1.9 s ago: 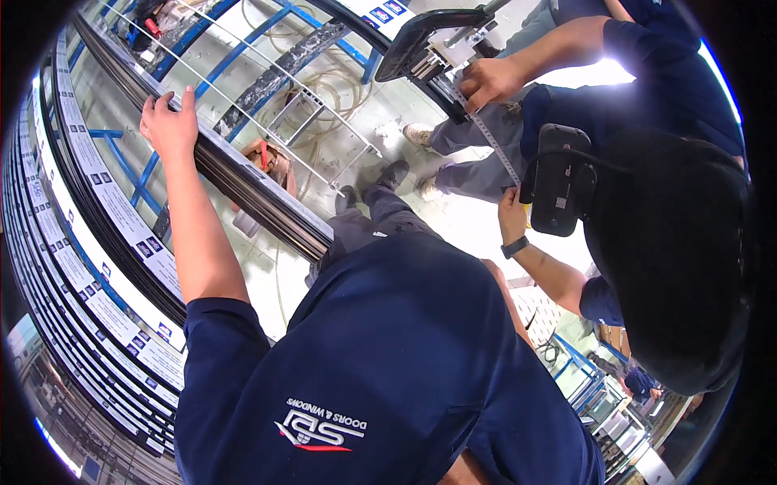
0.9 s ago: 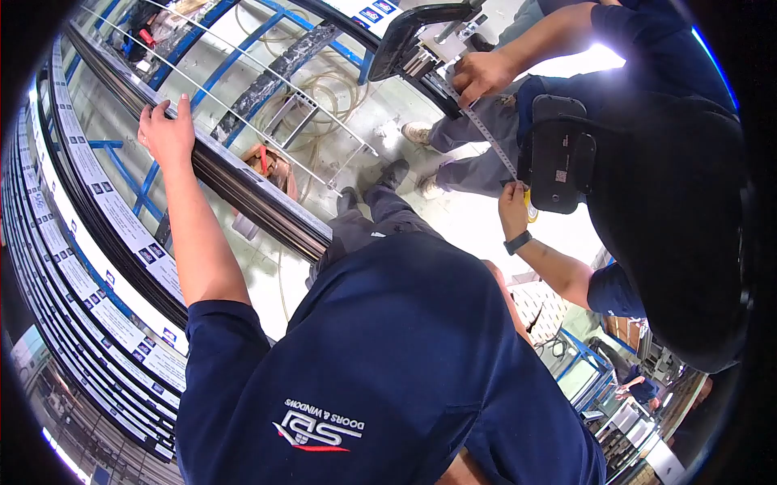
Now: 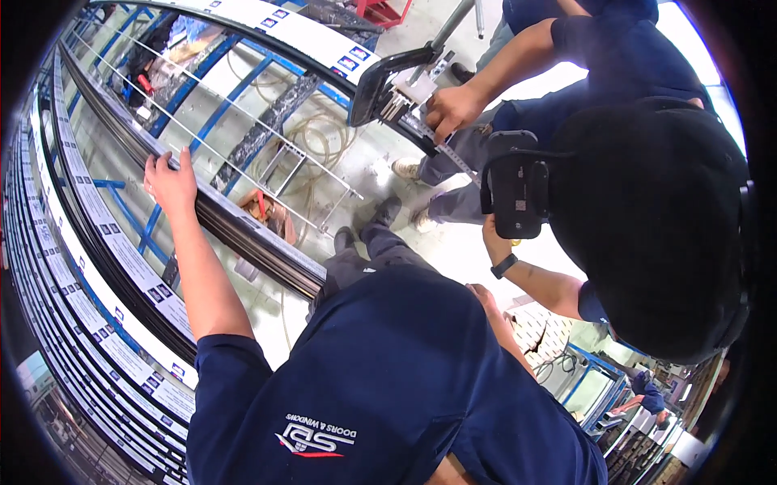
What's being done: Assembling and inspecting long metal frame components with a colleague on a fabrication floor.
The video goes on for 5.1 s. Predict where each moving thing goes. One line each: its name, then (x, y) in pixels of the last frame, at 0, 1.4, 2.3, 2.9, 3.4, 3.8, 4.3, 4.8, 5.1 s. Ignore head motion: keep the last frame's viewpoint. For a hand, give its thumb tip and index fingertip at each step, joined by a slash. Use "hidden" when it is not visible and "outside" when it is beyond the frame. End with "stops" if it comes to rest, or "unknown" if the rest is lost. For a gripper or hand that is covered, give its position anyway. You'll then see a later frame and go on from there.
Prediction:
black C-clamp with steel screw handle: (401, 62) (401, 62) (408, 59) (405, 57) (412, 67) (408, 40) (405, 32) (416, 34) (419, 28)
left hand: (187, 149)/(168, 151) (297, 84)/(280, 71) (475, 12)/(442, 2) (453, 17)/outside (444, 30)/(451, 5) outside outside outside outside
right hand: (468, 286)/(467, 289) (470, 234)/(471, 231) (396, 38)/(398, 42) (387, 52)/(399, 47) (387, 59)/(402, 51) (390, 49)/(408, 50) (392, 45)/(393, 34) (393, 46)/(408, 48) (395, 41)/(406, 40)

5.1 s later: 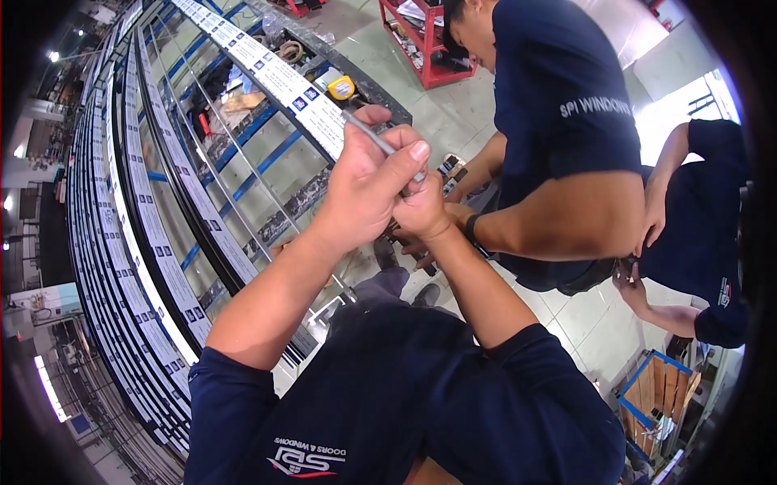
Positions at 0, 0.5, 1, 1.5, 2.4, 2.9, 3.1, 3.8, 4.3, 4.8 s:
black C-clamp with steel screw handle: (401, 170) (395, 197) stops
left hand: (416, 148)/(396, 114) (338, 207)/(323, 184) (364, 240)/(351, 228) (405, 235)/(385, 201) (395, 234)/(383, 204) (393, 235)/(378, 203) (406, 236)/(390, 203) (403, 233)/(386, 204) (349, 318)/(348, 290) (364, 305)/(350, 280)
right hand: (374, 186)/(386, 184) (433, 232)/(446, 176) (468, 279)/(468, 276) (449, 245)/(477, 225) (456, 202)/(449, 191) (443, 226)/(453, 210) (442, 243)/(462, 228) (438, 235)/(468, 230) (458, 345)/(465, 346) (483, 345)/(487, 342)

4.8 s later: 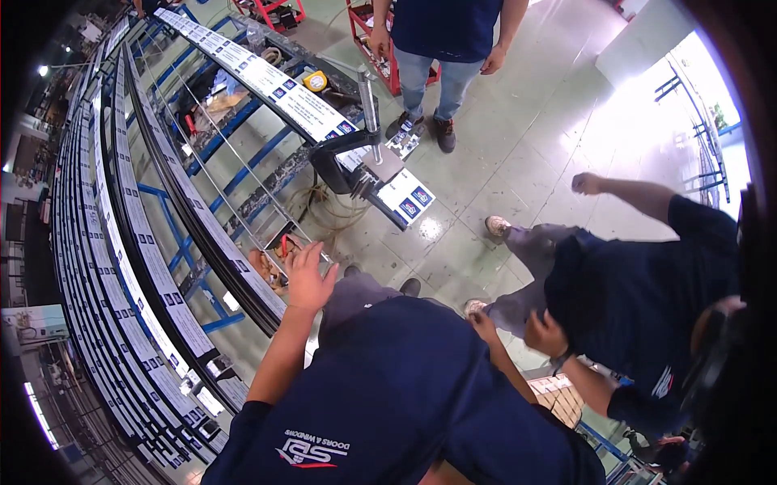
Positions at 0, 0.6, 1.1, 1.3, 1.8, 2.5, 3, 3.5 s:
left hand: (338, 268)/(323, 244) (357, 241)/(349, 225) (375, 204)/(351, 179) (378, 202)/(348, 182) (418, 211)/(406, 203) (493, 169)/(476, 166) (523, 108)/(511, 109) (503, 55)/(500, 56)
right hand: (468, 319)/(471, 318) (449, 166)/(446, 164) (414, 136)/(415, 135) (405, 123)/(405, 123) (457, 146)/(454, 151) (576, 188)/(576, 193) (584, 122)/(584, 128) (584, 74)/(584, 78)

